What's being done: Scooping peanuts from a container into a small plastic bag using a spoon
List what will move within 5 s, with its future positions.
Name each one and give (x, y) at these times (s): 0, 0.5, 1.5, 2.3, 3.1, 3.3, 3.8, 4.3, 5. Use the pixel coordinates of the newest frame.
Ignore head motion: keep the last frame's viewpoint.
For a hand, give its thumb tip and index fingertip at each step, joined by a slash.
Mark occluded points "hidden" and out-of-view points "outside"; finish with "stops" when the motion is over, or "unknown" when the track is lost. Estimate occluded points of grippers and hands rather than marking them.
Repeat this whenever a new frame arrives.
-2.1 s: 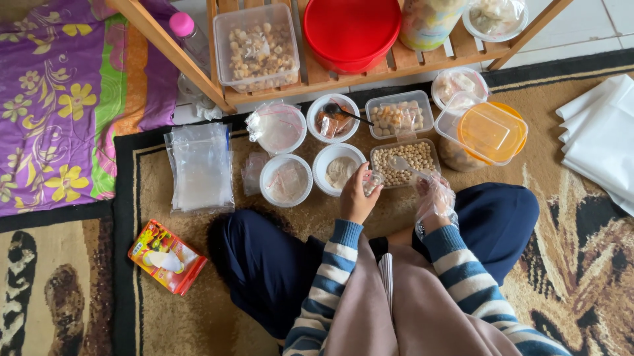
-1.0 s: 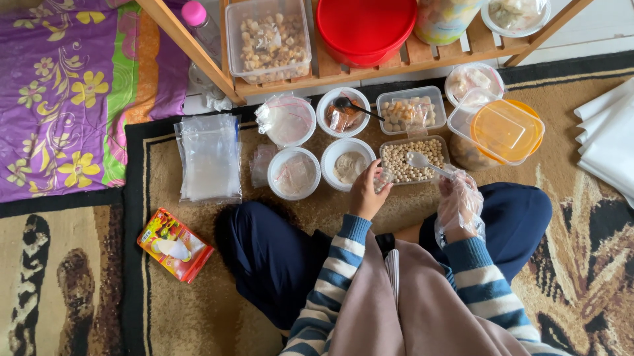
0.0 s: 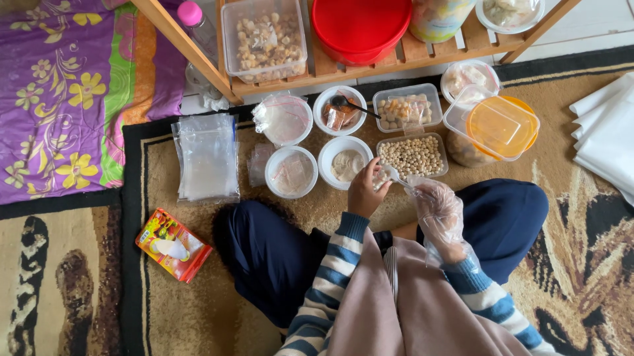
white plastic spoon: (402, 183) (397, 185) (423, 164) (424, 166) (420, 169) (413, 174) (403, 181) (425, 175) (426, 170)
right hand: (415, 189)/(412, 185) (406, 194)/(403, 188) (438, 166)/(437, 169) (437, 172)/(435, 168) (441, 172)/(441, 174) (440, 175)/(440, 176) (418, 184)/(413, 180) (437, 173)/(434, 173) (451, 172)/(448, 172)

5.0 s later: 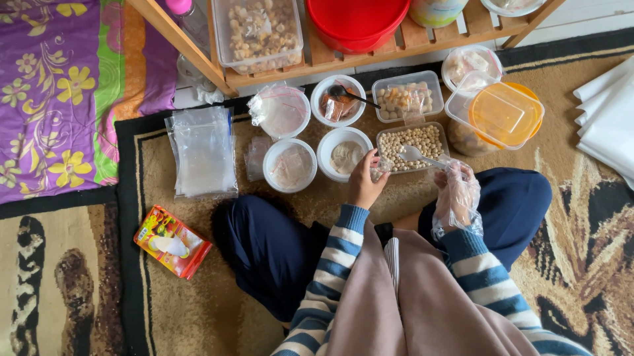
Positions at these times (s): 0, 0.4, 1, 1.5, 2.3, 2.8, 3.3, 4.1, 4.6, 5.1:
white plastic spoon: (427, 160) (419, 165) (414, 168) (432, 159) (435, 159) (427, 164) (424, 165) (487, 131) (514, 159) (454, 181)
small clear plastic bag for peanuts: (379, 169) (379, 170) (379, 171) (367, 162) (366, 166) (364, 166) (365, 166) (363, 168) (359, 164) (359, 164)
clear rectangular lid: (492, 111) (492, 111) (492, 111) (492, 111) (492, 111) (492, 111) (492, 111) (492, 111) (487, 118) (416, 153)
left hand: (388, 174)/(376, 149) (389, 175)/(377, 150) (389, 175)/(377, 151) (377, 163)/(361, 145) (374, 161)/(358, 146) (371, 161)/(356, 147) (372, 161)/(357, 146) (369, 163)/(357, 149) (367, 162)/(352, 148) (367, 160)/(351, 146)
right hand: (453, 163)/(450, 162) (445, 166)/(444, 165) (438, 168)/(434, 169) (452, 158)/(449, 156) (447, 160)/(446, 155) (439, 164)/(438, 162) (443, 163)/(439, 164) (509, 144)/(501, 140) (458, 136)/(465, 133) (416, 160)/(413, 161)

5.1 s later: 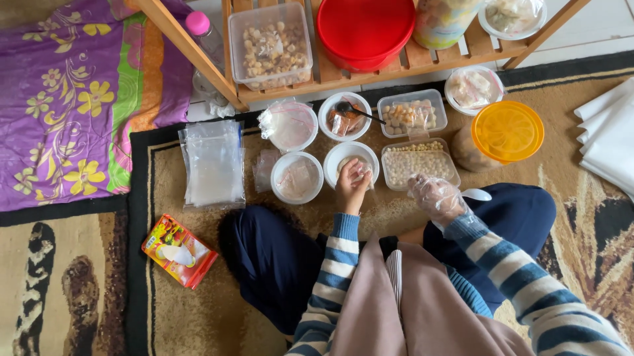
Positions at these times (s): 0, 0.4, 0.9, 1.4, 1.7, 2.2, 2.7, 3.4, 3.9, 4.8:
white plastic spoon: (458, 193) (456, 191) (457, 185) (456, 182) (450, 181) (430, 162) stops
small clear plastic bag for peanuts: (365, 176) (365, 176) (366, 176) (365, 177) (367, 178) (367, 176) (390, 175) (397, 183) (401, 182) (404, 182)
left hand: (372, 172)/(357, 159) (372, 173)/(358, 159) (373, 174)/(359, 160) (373, 175)/(360, 162) (375, 176)/(362, 163) (374, 176)/(360, 160) (386, 181)/(377, 155) (386, 177)/(385, 170) (390, 179)/(388, 175) (396, 181)/(394, 179)
right hand: (420, 173)/(417, 174) (430, 174)/(431, 176) (430, 171)/(425, 173) (422, 169)/(416, 158) (400, 197)/(399, 176) (390, 179)/(389, 165) (395, 180)/(391, 171) (404, 188)/(407, 183) (404, 183)/(407, 178) (414, 176)/(412, 170)

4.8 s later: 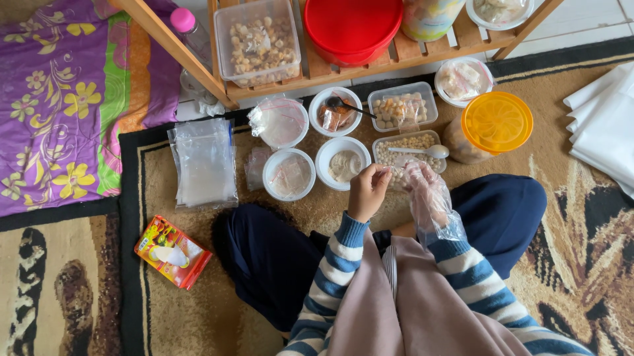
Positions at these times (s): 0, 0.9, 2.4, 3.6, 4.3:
right hand: (407, 169)/(405, 162) (410, 164)/(409, 168) (402, 169)/(404, 173) (396, 173)/(401, 179) (396, 176)/(401, 181)

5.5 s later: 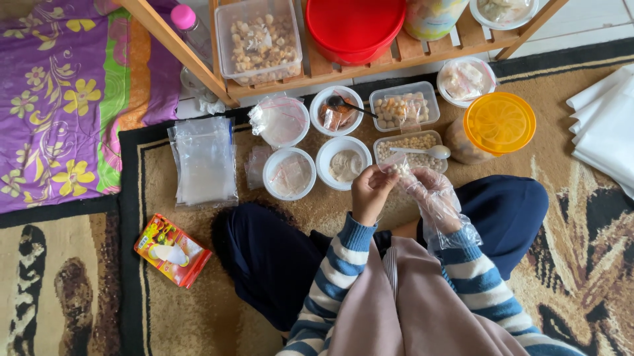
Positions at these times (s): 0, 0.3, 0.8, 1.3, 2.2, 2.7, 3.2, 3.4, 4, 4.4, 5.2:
small clear plastic bag for peanuts: (398, 168) (395, 169) (400, 169) (400, 170) (407, 173) (412, 170) (410, 169) (406, 168) (410, 169) (411, 170) (403, 172)
left hand: (400, 174)/(391, 165) (403, 176)/(393, 166) (396, 170)/(392, 165) (405, 172)/(397, 164) stops
right hand: (399, 177)/(404, 166) (398, 182)/(402, 174) (399, 185)/(402, 174) (399, 174)/(399, 177) (401, 170)/(402, 163) (402, 171)/(405, 162) (401, 170)/(403, 165) (409, 167)/(411, 159) (407, 174)/(412, 157) (407, 173)/(414, 154) (415, 166)/(412, 156)

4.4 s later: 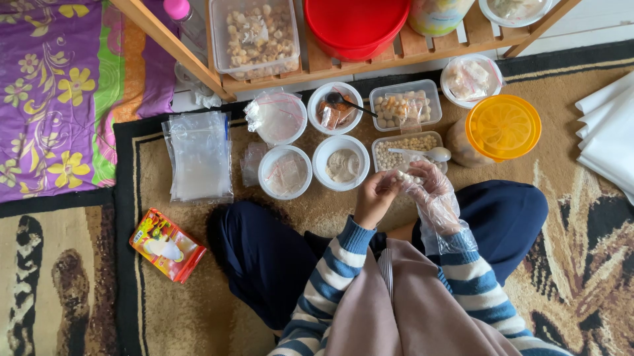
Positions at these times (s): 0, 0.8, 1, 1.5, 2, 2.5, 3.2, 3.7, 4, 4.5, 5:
small clear plastic bag for peanuts: (407, 178) (399, 180) (400, 179) (397, 180) (394, 177) (396, 178) (405, 176) (401, 177) (400, 178) stops
right hand: (403, 182)/(411, 162) (410, 175)/(409, 164) (398, 184)/(408, 162) (397, 184)/(403, 170) (401, 175)/(399, 181) (385, 184)/(392, 179) (396, 180)/(405, 165) (396, 177)/(396, 169) (398, 178)/(393, 171) (407, 177)/(398, 169) (389, 179)/(388, 176)

